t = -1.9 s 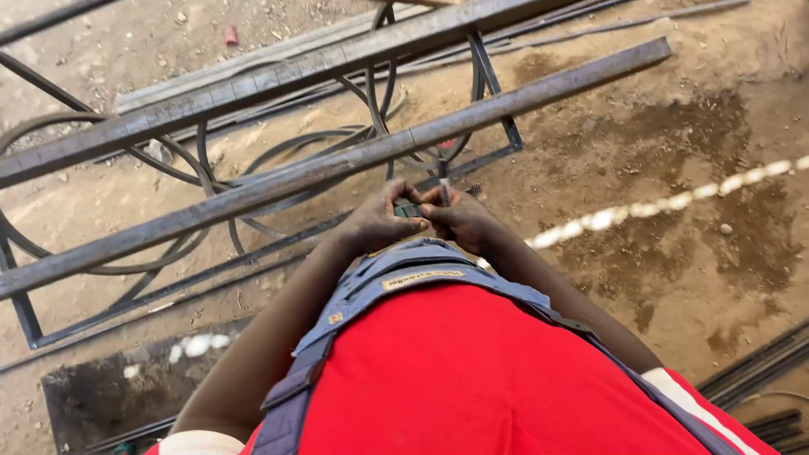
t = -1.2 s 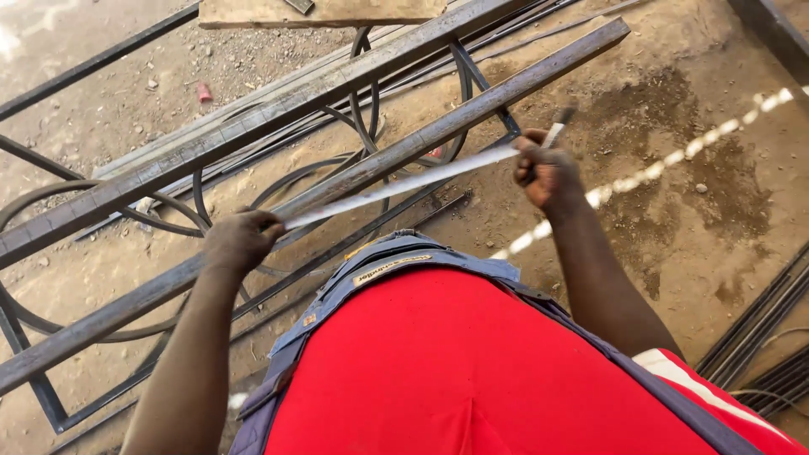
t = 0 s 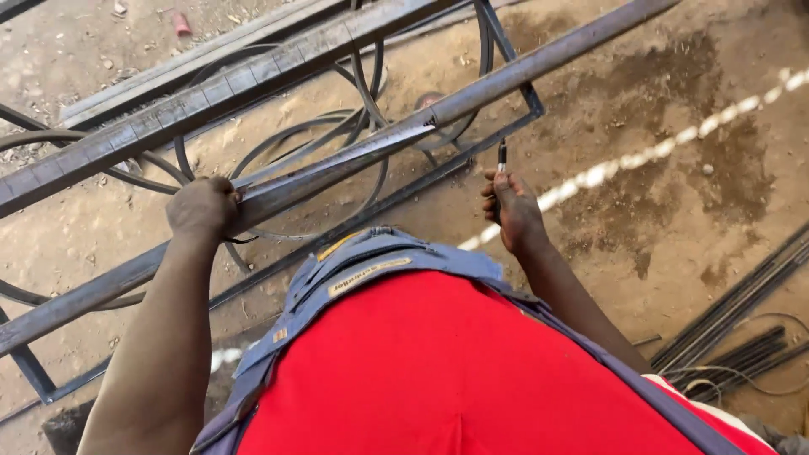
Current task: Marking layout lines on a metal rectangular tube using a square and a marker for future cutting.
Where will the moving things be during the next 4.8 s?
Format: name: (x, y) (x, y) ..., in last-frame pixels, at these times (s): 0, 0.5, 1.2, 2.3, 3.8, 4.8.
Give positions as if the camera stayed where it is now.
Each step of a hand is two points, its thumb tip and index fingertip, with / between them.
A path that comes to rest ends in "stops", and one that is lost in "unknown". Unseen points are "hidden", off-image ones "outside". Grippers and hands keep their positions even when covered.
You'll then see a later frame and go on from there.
tape measure: (329, 162) (313, 155) (320, 153) (328, 151) stops
black and white marker: (502, 167) (407, 118) (421, 85) (428, 80) (481, 200) (470, 182)
right hand: (499, 172)/(487, 175) (415, 119)/(415, 117) (424, 110)/(413, 100) (431, 104)/(419, 96) (490, 184)/(481, 168) (458, 168)/(455, 156)

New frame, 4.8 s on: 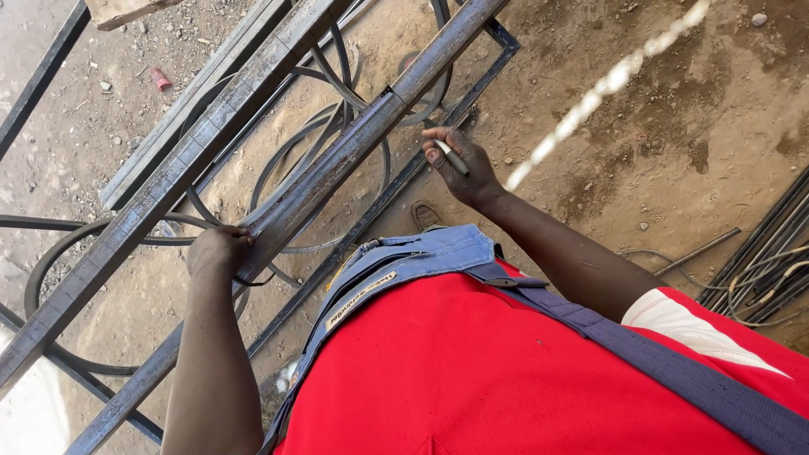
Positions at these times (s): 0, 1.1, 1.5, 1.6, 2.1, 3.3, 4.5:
black and white marker: (450, 155) (388, 75) (404, 61) (412, 57) (418, 114) (393, 108) (391, 107)
right hand: (431, 146)/(426, 133) (377, 80)/(367, 72) (383, 70)/(378, 56) (389, 58)/(384, 47) (396, 110)/(391, 103) (372, 111)/(372, 106) (371, 110)/(371, 106)

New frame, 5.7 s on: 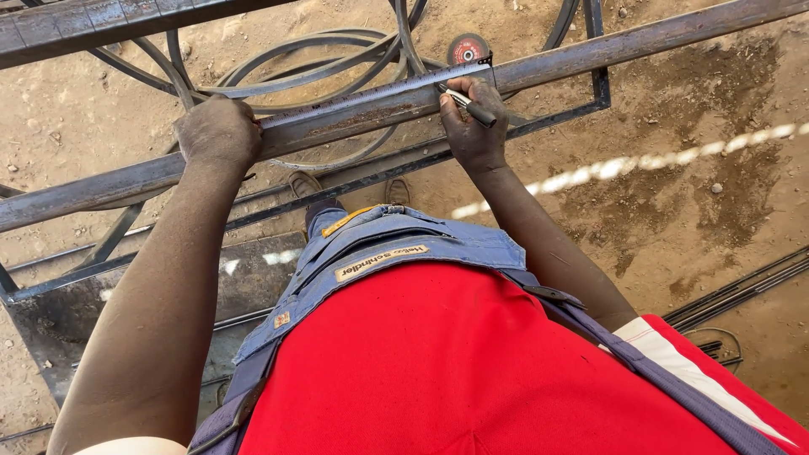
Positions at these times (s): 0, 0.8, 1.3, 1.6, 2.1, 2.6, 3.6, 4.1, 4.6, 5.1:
black and white marker: (466, 105) (437, 112) (436, 108) (432, 109) (404, 114) (404, 114) (371, 120) (349, 124) (336, 125) (339, 116)
right hand: (447, 97)/(451, 90) (416, 107)/(420, 96) (415, 102)/(418, 93) (411, 104)/(414, 96) (384, 111)/(386, 100) (383, 111)/(386, 104) (351, 118)/(352, 107) (326, 123)/(325, 113) (315, 124)/(314, 115) (316, 101)/(308, 89)

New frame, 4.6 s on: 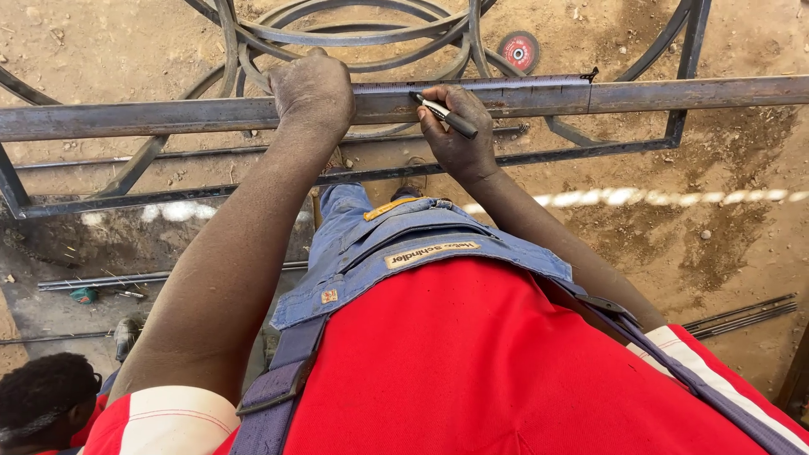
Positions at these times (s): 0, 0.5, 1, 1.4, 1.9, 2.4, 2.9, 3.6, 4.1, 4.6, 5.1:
tape measure: (461, 85) (458, 83) (435, 85) (422, 89) (418, 83) (419, 108) (420, 102) (424, 86) stops
black and white marker: (445, 115) (462, 110) (455, 96) (456, 97) (455, 88) (441, 163) (413, 178) (406, 147) (399, 129) stops
left hand: (336, 102)/(335, 89) (332, 99)/(336, 86) (337, 107)/(332, 101) (275, 99)/(269, 92) (251, 82)/(256, 87) (251, 97)/(256, 99) (246, 92)/(253, 97) (254, 102)/(261, 92) stops
right hand: (424, 109)/(427, 99) (441, 88)/(439, 74) (460, 83)/(439, 71) (461, 90)/(443, 74) (463, 86)/(447, 62) (426, 144)/(426, 125) (389, 159)/(391, 135) (387, 136)/(394, 127) (380, 120)/(386, 108) (378, 119)/(383, 109) (382, 120)/(387, 116)

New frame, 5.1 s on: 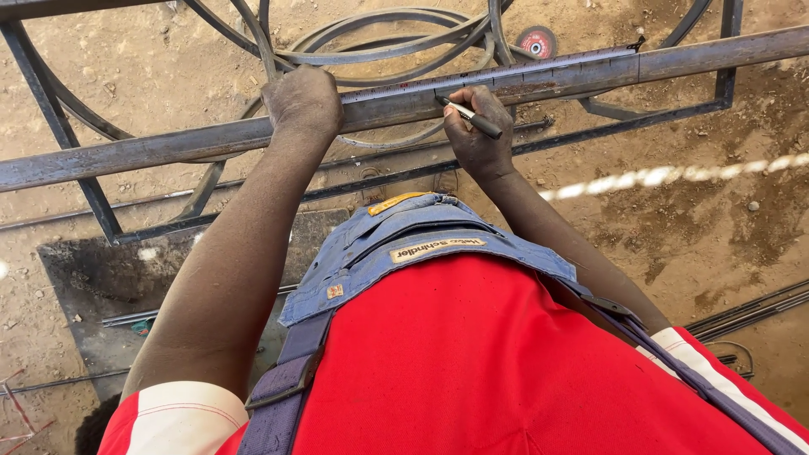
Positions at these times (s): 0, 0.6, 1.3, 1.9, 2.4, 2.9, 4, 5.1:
black and white marker: (470, 116) (437, 115) (436, 117) (418, 125) (406, 122) (403, 119) (681, 110) (585, 116)
right hand: (451, 108)/(456, 102) (418, 113)/(418, 100) (417, 111)/(418, 102) (399, 123)/(399, 110) (386, 120)/(386, 107) (384, 115)/(384, 102) (654, 102)/(645, 88) (564, 124)/(568, 125)

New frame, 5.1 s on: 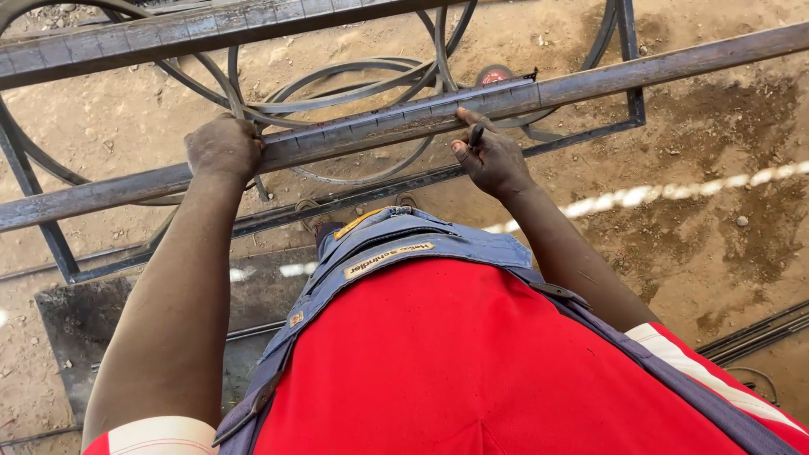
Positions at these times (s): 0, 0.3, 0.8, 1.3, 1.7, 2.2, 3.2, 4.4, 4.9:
black and white marker: (475, 136) (452, 146) (404, 155) (351, 164) (325, 176) (323, 158) (268, 151) (420, 166) (491, 165)
left hand: (258, 143)/(259, 136) (255, 143)/(258, 138) (254, 143)/(252, 140) (247, 143)/(248, 144) (245, 142)/(247, 143) (255, 155)/(253, 152) (243, 150)/(245, 139) (253, 147)/(252, 145) (256, 146)/(258, 146)
right hand: (456, 145)/(463, 146) (433, 155)/(444, 153) (390, 161)/(404, 161) (347, 176)/(360, 168) (325, 187)/(335, 178) (303, 149)/(311, 169) (254, 151)/(251, 140) (401, 162)/(402, 152) (468, 160)/(470, 146)

